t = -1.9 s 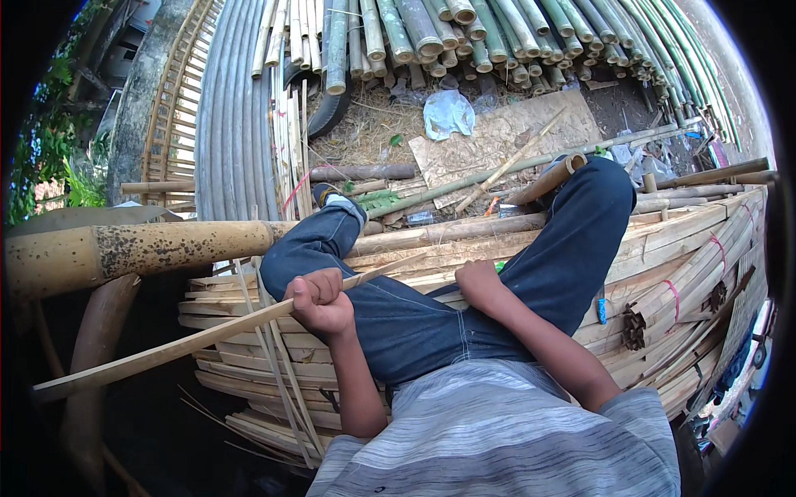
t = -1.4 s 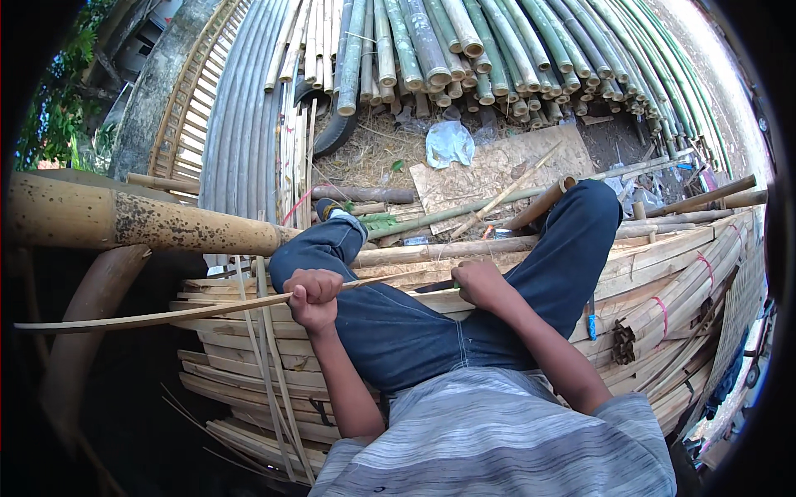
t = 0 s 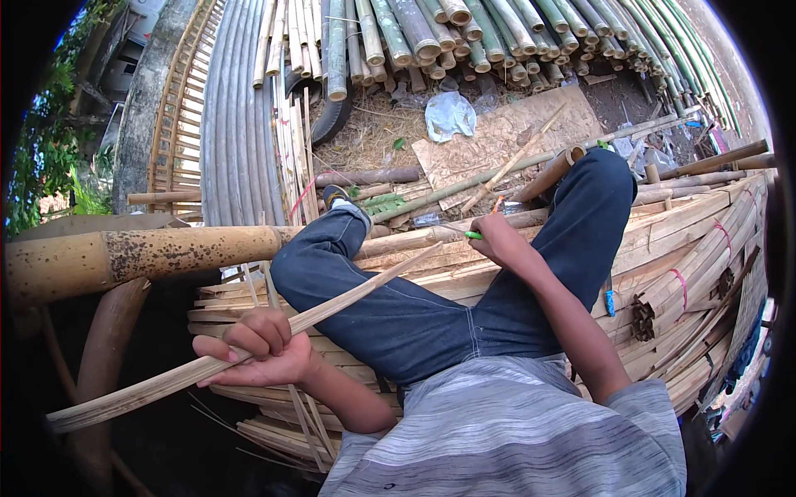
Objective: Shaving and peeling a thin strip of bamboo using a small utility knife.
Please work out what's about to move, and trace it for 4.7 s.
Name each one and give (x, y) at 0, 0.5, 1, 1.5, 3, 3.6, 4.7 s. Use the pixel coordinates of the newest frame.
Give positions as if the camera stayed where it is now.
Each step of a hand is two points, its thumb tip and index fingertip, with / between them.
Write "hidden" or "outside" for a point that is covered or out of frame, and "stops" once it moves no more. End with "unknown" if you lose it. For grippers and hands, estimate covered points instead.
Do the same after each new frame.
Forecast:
long thin bamboo strip: (284, 329) (292, 320) (325, 323) (333, 329) (366, 223) outside (372, 208)
green-handled utility knife: (469, 235) (453, 238) (387, 287) (444, 259) (501, 82) hidden (443, 196)
left hand: (197, 382)/(230, 348) (199, 377)/(236, 341) (210, 396)/(246, 363) (224, 406)/(261, 371) (296, 343)/(292, 288) (354, 213)/(377, 201) (273, 211)/(331, 217)
right hand: (475, 239)/(477, 236) (457, 245)/(466, 249) (389, 302)/(404, 305) (435, 265)/(444, 272) (473, 78)/(484, 79) unknown

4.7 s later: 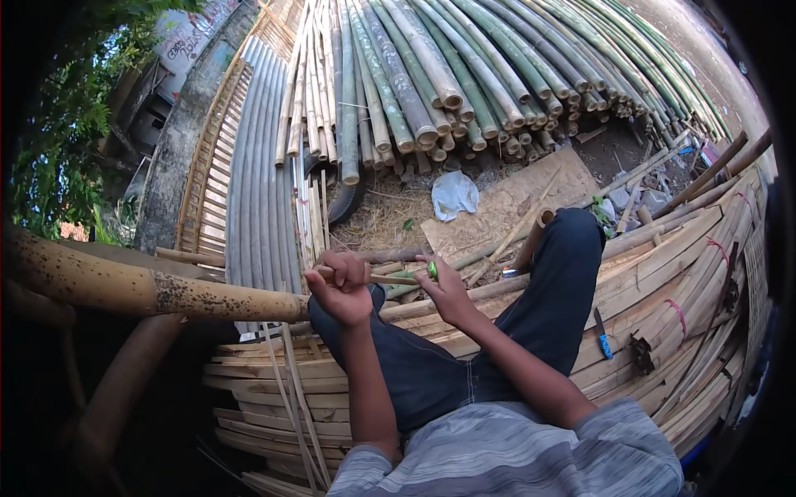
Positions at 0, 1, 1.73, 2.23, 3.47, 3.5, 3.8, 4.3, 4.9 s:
long thin bamboo strip: (371, 277) (418, 315) (408, 332) (411, 330) (404, 333) (404, 334) (406, 332) (405, 331) (409, 325)
green-handled utility knife: (432, 268) (427, 305) (412, 336) (423, 314) (419, 323) (419, 327) (430, 302) (414, 335) (429, 311)
left hand: (297, 272)/(338, 282) (393, 385)/(405, 370) (405, 363)/(412, 379) (392, 363)/(400, 383) (377, 360)/(389, 379) (379, 360)/(389, 379) (378, 357)/(388, 377) stops
right hand: (418, 276)/(421, 271) (429, 312)/(436, 330) (415, 338)/(428, 350) (422, 322)/(439, 332) (416, 330)/(440, 331) (419, 327)/(439, 328) (433, 311)/(429, 306) (423, 329)/(420, 327) (428, 320)/(444, 322)

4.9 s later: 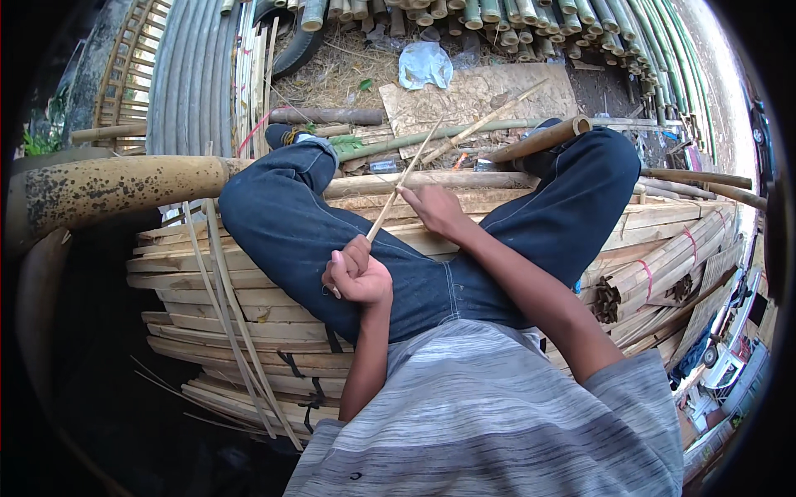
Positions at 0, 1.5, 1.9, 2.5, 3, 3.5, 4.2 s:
green-handled utility knife: (400, 188) (371, 215) (383, 209) (385, 206) (377, 204) (391, 194) (405, 180)
left hand: (332, 247)/(345, 275) (331, 239)/(345, 267) (335, 234)/(347, 263) (337, 235)/(347, 263) (352, 238)/(358, 265) (358, 231)/(363, 259) (336, 228)/(347, 256)
right hand: (399, 199)/(416, 204) (384, 212)/(390, 206) (382, 215)/(391, 217) (393, 211)/(389, 200) (395, 209)/(384, 196) (404, 201)/(406, 197) (407, 191)/(417, 195)

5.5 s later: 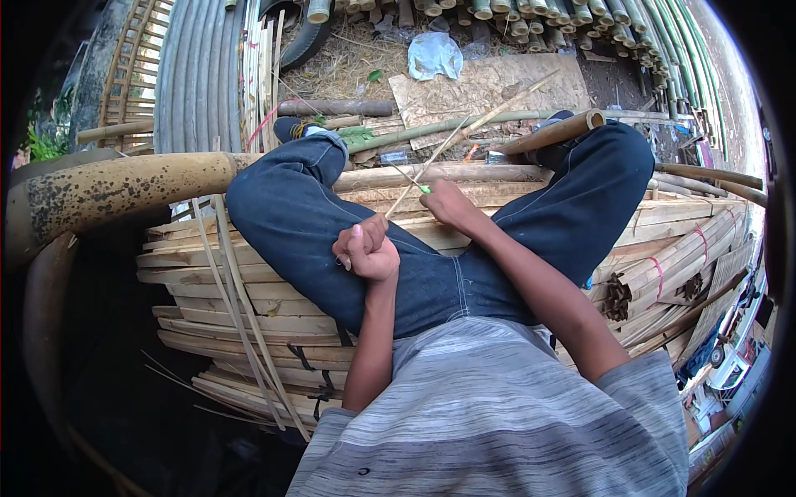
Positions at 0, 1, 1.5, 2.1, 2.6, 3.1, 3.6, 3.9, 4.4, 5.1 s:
long thin bamboo strip: (402, 198) (401, 199) (409, 194) (415, 191) (419, 189) (407, 191) (409, 194) (404, 193) (401, 192) (378, 231)
green-handled utility knife: (419, 185) (427, 176) (414, 189) (416, 183) (423, 181) (412, 182) (426, 177) (422, 179) (430, 177) (402, 197)
left hand: (358, 225)/(364, 254) (365, 224)/(367, 250) (375, 223)/(374, 250) unknown
right hand: (424, 199)/(432, 203) (429, 193)/(438, 196) (422, 198)/(431, 200) (430, 190)/(436, 194) (436, 194)/(440, 194) (429, 191)/(435, 193) (431, 187)/(440, 192) (429, 189)/(437, 193) (438, 184)/(446, 190) (411, 214)/(418, 211)

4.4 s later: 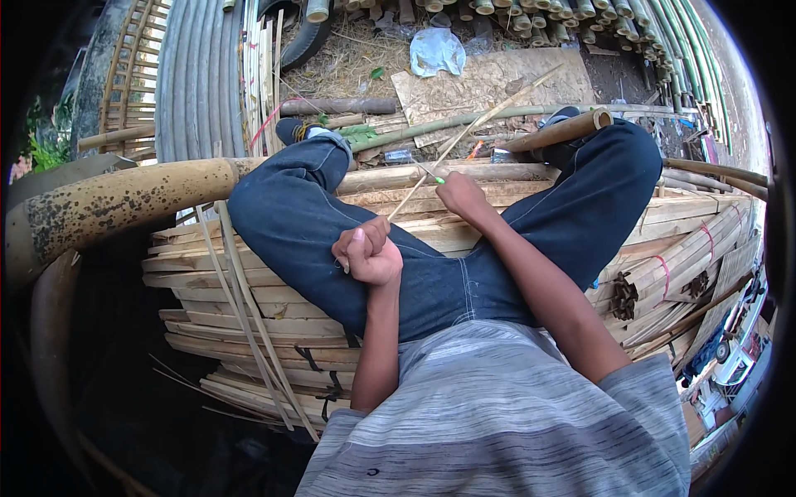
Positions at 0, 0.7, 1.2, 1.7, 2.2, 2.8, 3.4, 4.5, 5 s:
long thin bamboo strip: (407, 198) (383, 240) (404, 234) (402, 227) (417, 210) (414, 213) (386, 193) (330, 243) (361, 201)
green-handled utility knife: (435, 178) (407, 199) (417, 201) (404, 211) (413, 197) (421, 197) (487, 182) (454, 134) (424, 151)
left hand: (360, 231)/(365, 258) (365, 312)/(356, 325) (421, 323)/(392, 325) (369, 285)/(361, 301) (381, 260)/(377, 280) (389, 256)/(380, 277) (360, 209)/(355, 241) (221, 496)/(237, 467) (209, 414)/(210, 414)
right hand: (443, 186)/(451, 191) (417, 217)/(424, 214) (420, 215)/(429, 216) (410, 240)/(415, 242) (417, 210)/(424, 217) (414, 219)/(438, 216) (486, 186)/(498, 187) (427, 141)/(428, 143) (378, 170)/(388, 163)

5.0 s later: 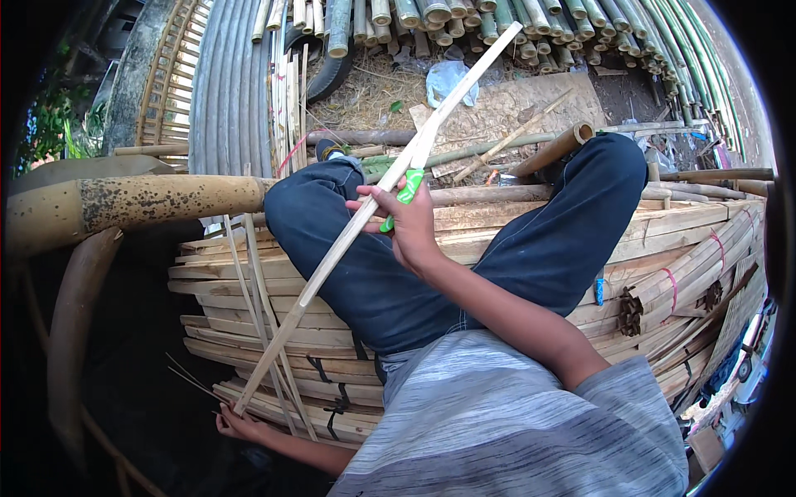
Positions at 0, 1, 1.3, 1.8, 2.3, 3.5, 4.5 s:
long thin bamboo strip: (363, 215) (372, 208) (385, 201) (356, 193) (376, 173) (380, 179) (380, 179)
green-handled utility knife: (415, 171) (384, 260) (398, 262) (442, 114) (434, 80) (377, 86) (339, 76)
left hand: (217, 407)/(218, 408) (338, 154)/(337, 141) (373, 145)/(369, 130) (365, 178)/(350, 145) (385, 118)/(362, 96) (395, 93)/(379, 106) (338, 74)/(359, 96)
right hand: (376, 188)/(386, 183) (390, 290)/(399, 280) (404, 281)/(419, 274) (440, 128)/(438, 148) (426, 84)/(431, 96) (424, 95)/(421, 88) (417, 231)/(419, 232)

